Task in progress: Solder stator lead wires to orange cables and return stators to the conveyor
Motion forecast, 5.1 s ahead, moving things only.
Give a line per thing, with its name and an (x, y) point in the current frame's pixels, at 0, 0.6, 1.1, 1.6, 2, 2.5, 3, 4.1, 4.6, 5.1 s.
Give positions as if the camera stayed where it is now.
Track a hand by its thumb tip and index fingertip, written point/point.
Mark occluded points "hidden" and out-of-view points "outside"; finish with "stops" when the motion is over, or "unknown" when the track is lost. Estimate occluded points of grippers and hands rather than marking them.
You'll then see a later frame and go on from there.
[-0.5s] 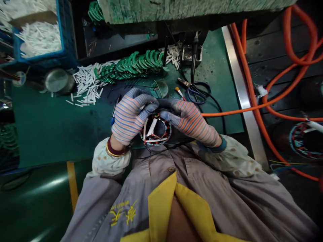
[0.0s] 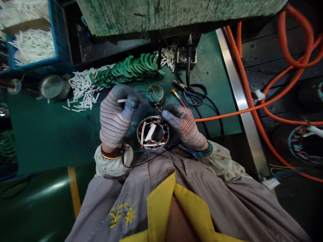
black corded soldering iron: (189, 57) (189, 57) (189, 57) (189, 57) (189, 57) (189, 57) (189, 57) (189, 57) (189, 57) (197, 84)
short white insulating sleeve: (122, 101) (148, 100) (152, 98) (161, 99) (159, 104) (153, 103) hidden hidden hidden hidden
left hand: (148, 96)/(145, 105) (158, 100)/(154, 99) (164, 100)/(158, 97) (158, 113)/(155, 114) (162, 106)/(159, 102) (165, 105)/(154, 103) (162, 115)/(156, 114) (154, 112)/(158, 109) (164, 109)/(164, 109) (164, 102)/(159, 104)
right hand: (158, 113)/(157, 114) (155, 106)/(158, 110) (154, 110)/(157, 112) (168, 136)/(165, 114) (157, 120)/(154, 117) (152, 118)/(151, 116) (176, 111)/(175, 107) unknown

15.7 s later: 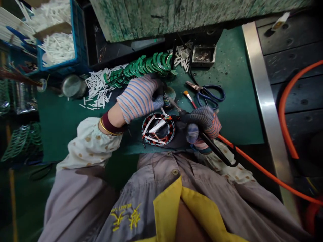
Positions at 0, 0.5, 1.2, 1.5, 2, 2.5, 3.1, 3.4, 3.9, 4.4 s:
wound stator with orange cable: (158, 130) (158, 130) (158, 130) (157, 129) (156, 132) (157, 136) (154, 135) (151, 136) (151, 135) (157, 131)
black corded soldering iron: (186, 118) (187, 119) (190, 118) (251, 74) (212, 52) stops
blue-handled scissors: (203, 92) (203, 92) (203, 92) (203, 92) (203, 92) (201, 92) (185, 110) (185, 112) (188, 112) (200, 90)
curved green circuit board: (167, 106) (166, 106) (164, 100) (163, 98) (163, 95) (164, 92) (161, 91) (161, 92) (162, 93) (172, 94)
left hand: (161, 99)/(155, 95) (156, 98)/(155, 95) (158, 96)/(155, 94) (159, 94)/(153, 95) (157, 92)/(154, 95) (160, 99)/(157, 100) (165, 100)/(156, 103) (164, 101)/(157, 103) (165, 101)/(158, 102) (128, 100)/(129, 100)
right hand: (188, 126)/(179, 121) (187, 122)/(178, 120) (185, 122)/(176, 120) (236, 72)/(227, 59) (193, 40)/(202, 28) (200, 99)/(197, 94) (187, 112)/(184, 97) (184, 112)/(180, 103) (190, 115)/(188, 104) (193, 123)/(185, 114)

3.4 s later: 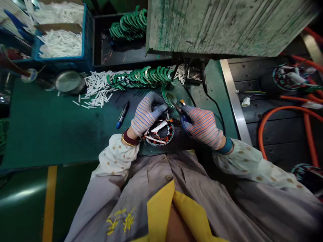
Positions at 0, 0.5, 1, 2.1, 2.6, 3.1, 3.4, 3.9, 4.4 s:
wound stator with orange cable: (159, 131) (160, 130) (158, 131) (201, 132) (304, 111) (315, 121) stops
small red-handled brush: (184, 104) (184, 104) (184, 104) (184, 104) (184, 104) (184, 104) (182, 106) (187, 109) (178, 122)
blue-handled scissors: (183, 116) (185, 117) (195, 100) stops
short white insulating sleeve: (168, 115) (168, 115) (169, 114) (227, 117) hidden hidden hidden hidden hidden
curved green circuit board: (166, 96) (166, 97) (171, 100) hidden hidden hidden hidden hidden hidden
left hand: (170, 103)/(161, 106) (170, 104)/(161, 105) (134, 101)/(131, 102) (123, 118)/(124, 110) (139, 111)/(142, 106) (149, 118)/(153, 114) (156, 122)/(160, 117) (172, 121)/(175, 118) (179, 118)/(173, 119)
right hand: (181, 117)/(177, 109) (186, 120)/(183, 111) (189, 126)/(182, 118) (193, 143)/(199, 139) (273, 105)/(275, 114) unknown

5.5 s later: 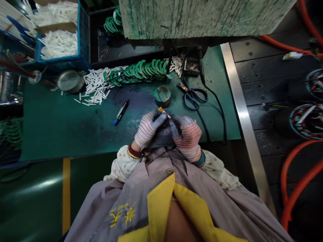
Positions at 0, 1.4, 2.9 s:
small red-handled brush: (168, 116) (168, 114) (176, 104)
left hand: (169, 111)/(166, 120) (169, 113)/(166, 116) (106, 95)/(104, 93)
right hand: (172, 125)/(169, 118) (172, 120)/(169, 116) (182, 104)/(181, 105)

